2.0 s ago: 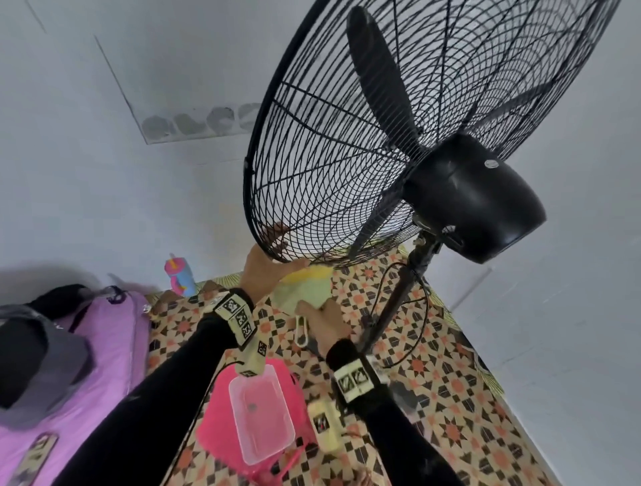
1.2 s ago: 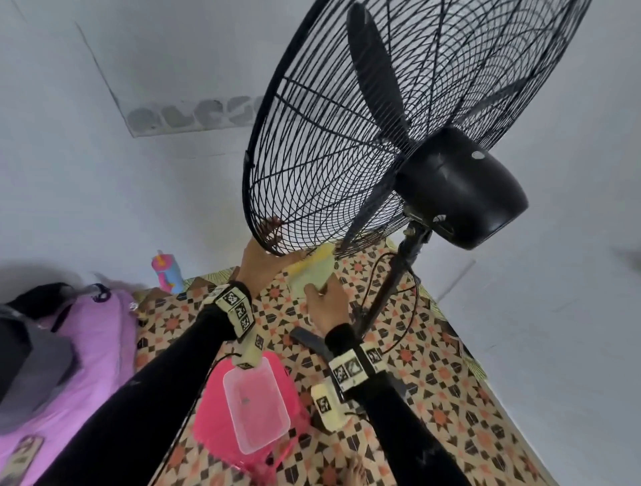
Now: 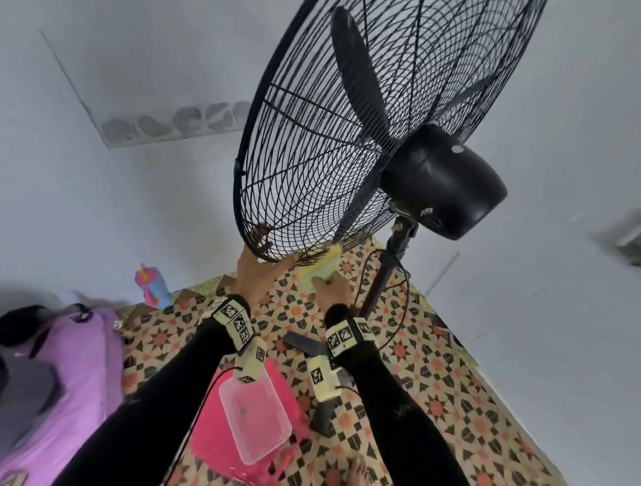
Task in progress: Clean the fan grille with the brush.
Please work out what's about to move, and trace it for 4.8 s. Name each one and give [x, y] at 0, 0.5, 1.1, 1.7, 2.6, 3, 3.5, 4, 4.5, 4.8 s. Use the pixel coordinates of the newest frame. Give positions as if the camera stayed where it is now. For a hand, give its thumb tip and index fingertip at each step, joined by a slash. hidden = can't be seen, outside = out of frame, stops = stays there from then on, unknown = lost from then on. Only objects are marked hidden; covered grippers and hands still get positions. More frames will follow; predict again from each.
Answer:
yellow-green hand brush: [320, 267] [333, 264] [340, 258] [327, 258] [352, 245] [363, 249] [362, 228] [350, 223] [370, 230] [363, 228]
left hand: [297, 254]/[271, 233] [306, 255]/[270, 233] [301, 254]/[274, 233] [300, 259]/[273, 239] [302, 257]/[273, 237] [307, 255]/[271, 241] [311, 254]/[259, 247] [304, 246]/[246, 254] [311, 246]/[247, 254] [310, 250]/[252, 256]
right hand: [316, 281]/[315, 278] [338, 281]/[343, 272] [341, 273]/[345, 262] [337, 272]/[340, 266] [358, 251]/[359, 253] [367, 258]/[368, 260] [357, 239]/[358, 240] [364, 240]/[358, 234] [382, 242]/[376, 240] [376, 242]/[373, 233]

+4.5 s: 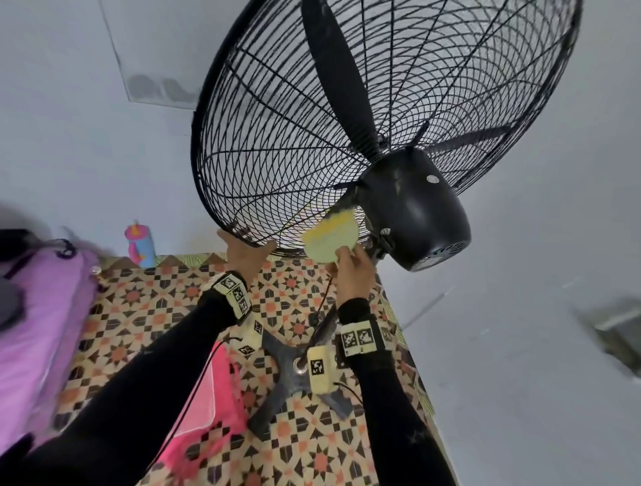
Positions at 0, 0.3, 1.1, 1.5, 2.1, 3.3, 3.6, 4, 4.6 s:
yellow-green hand brush: [332, 236] [325, 233] [343, 244] [346, 226] [346, 221] [340, 227] [338, 231] [318, 252] [290, 272]
left hand: [275, 238]/[211, 229] [272, 241]/[214, 232] [273, 237]/[215, 227] [273, 241]/[215, 232] [274, 242]/[214, 233] [276, 245]/[216, 237] [274, 245]/[222, 239] [274, 246]/[216, 239] [277, 240]/[231, 230]
right hand: [340, 252]/[335, 248] [334, 250]/[334, 240] [350, 259]/[347, 260] [342, 242]/[353, 230] [339, 242]/[354, 226] [332, 245]/[342, 236] [333, 249]/[341, 241] [315, 270]/[320, 263] [280, 281]/[285, 282]

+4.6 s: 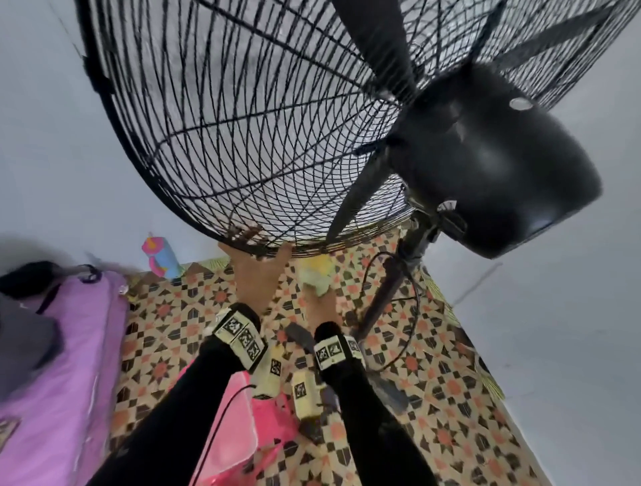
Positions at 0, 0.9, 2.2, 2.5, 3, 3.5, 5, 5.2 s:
yellow-green hand brush: [316, 272] [351, 258] [344, 271] [316, 274] [336, 262] [374, 231] [371, 251] [381, 236]
left hand: [291, 238]/[234, 233] [306, 244]/[251, 234] [303, 249]/[280, 266] [305, 253]/[278, 264] [303, 256]/[275, 279] [300, 256]/[270, 280] [303, 254]/[281, 260] [302, 254]/[276, 256]
right hand: [305, 285]/[311, 283] [340, 275]/[335, 280] [325, 287]/[323, 297] [308, 302]/[312, 306] [326, 283]/[328, 289] [361, 254]/[368, 258] [378, 269]/[394, 246] [381, 255]/[404, 234]

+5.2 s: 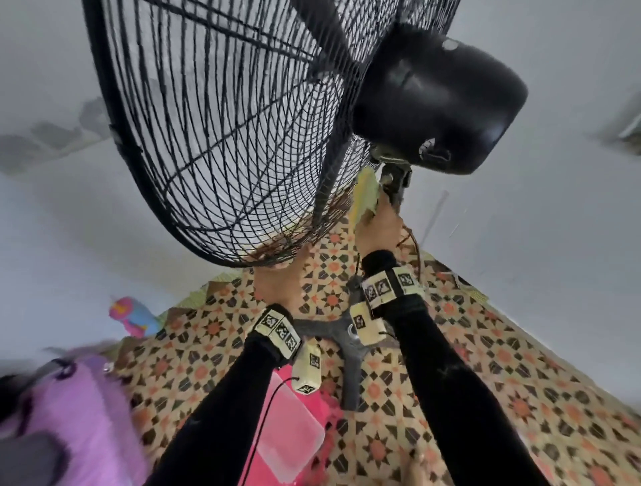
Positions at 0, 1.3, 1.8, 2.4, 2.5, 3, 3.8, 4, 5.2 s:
yellow-green hand brush: [365, 197] [359, 175] [347, 193] [360, 164] [350, 182] [364, 167] [364, 168] [358, 190] [343, 219]
left hand: [305, 240]/[276, 254] [304, 237]/[284, 264] [304, 242]/[285, 262] [304, 231]/[274, 250] [302, 234]/[272, 247] [305, 245]/[292, 253] [302, 237]/[264, 246] [302, 236]/[266, 245] [295, 226]/[282, 224]
right hand: [372, 213]/[382, 189] [347, 199]/[353, 175] [348, 212]/[348, 193] [356, 191]/[359, 165] [357, 205]/[357, 181] [362, 189]/[366, 167] [364, 192]/[372, 169] [362, 207]/[372, 185] [335, 236]/[335, 233]

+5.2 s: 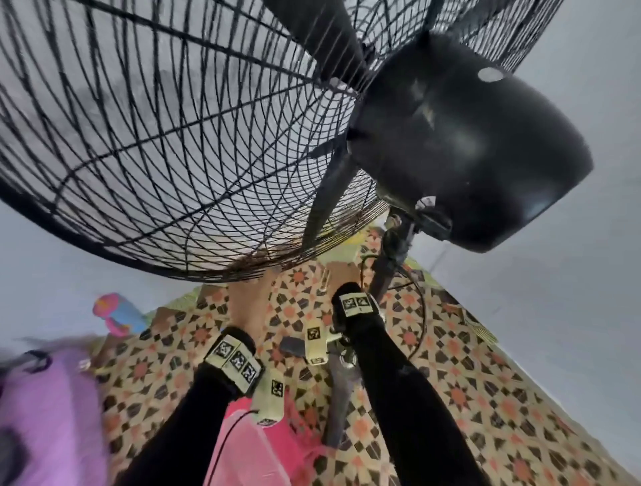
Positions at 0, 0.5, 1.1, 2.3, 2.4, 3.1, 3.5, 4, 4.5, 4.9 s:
yellow-green hand brush: [343, 251] [330, 259] [313, 279] outside [555, 0] [581, 35] [574, 117] [535, 207] [456, 262] [414, 258]
black pedestal fan: [373, 85] [371, 87] [377, 106] [323, 113] [317, 113] [370, 77] [446, 61] [487, 81] [440, 93] [401, 101]
left hand: [280, 261]/[268, 256] [277, 263]/[261, 258] [316, 287]/[303, 289] outside/[522, 37] outside/[510, 46] [575, 59]/[537, 91] [559, 148]/[520, 169] [522, 225]/[492, 237] [452, 293]/[433, 282] [423, 283]/[410, 282]
right hand: [331, 269]/[332, 265] [325, 276]/[331, 272] [309, 314]/[313, 311] outside outside outside outside outside outside outside

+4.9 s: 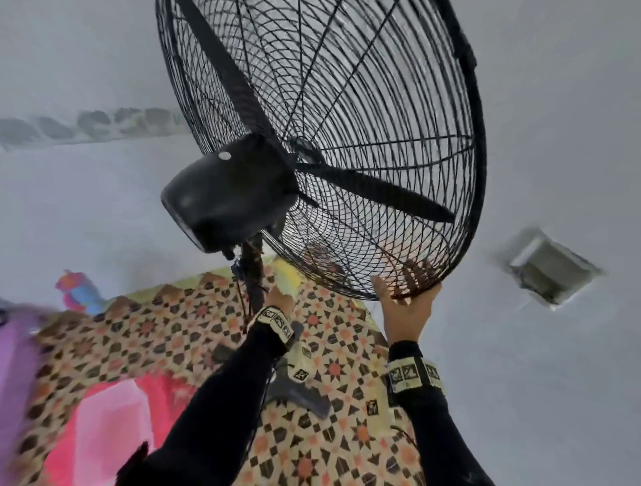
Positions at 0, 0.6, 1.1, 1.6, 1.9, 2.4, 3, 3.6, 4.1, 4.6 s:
yellow-green hand brush: [286, 278] [298, 279] [291, 275] [306, 291] [284, 276] [306, 289] [290, 281] [301, 289] [278, 262] [286, 255]
black pedestal fan: [285, 160] [289, 159] [295, 159] [298, 161] [298, 161] [298, 160] [297, 160] [301, 162] [297, 161] [301, 163]
left hand: [286, 297]/[282, 297] [308, 294]/[308, 293] [294, 293]/[295, 297] [307, 307]/[306, 306] [282, 286]/[277, 282] [299, 300]/[297, 288] [282, 290]/[281, 284] [288, 294]/[289, 276] [272, 270]/[270, 257] [278, 266]/[276, 251]
right hand: [375, 274]/[427, 270] [346, 282]/[394, 282] [343, 286]/[389, 289] [342, 289]/[387, 293] [341, 290]/[391, 295] [340, 289]/[392, 297] [341, 291]/[397, 300] [340, 291]/[395, 298] [339, 291]/[396, 300] [340, 289]/[399, 304]

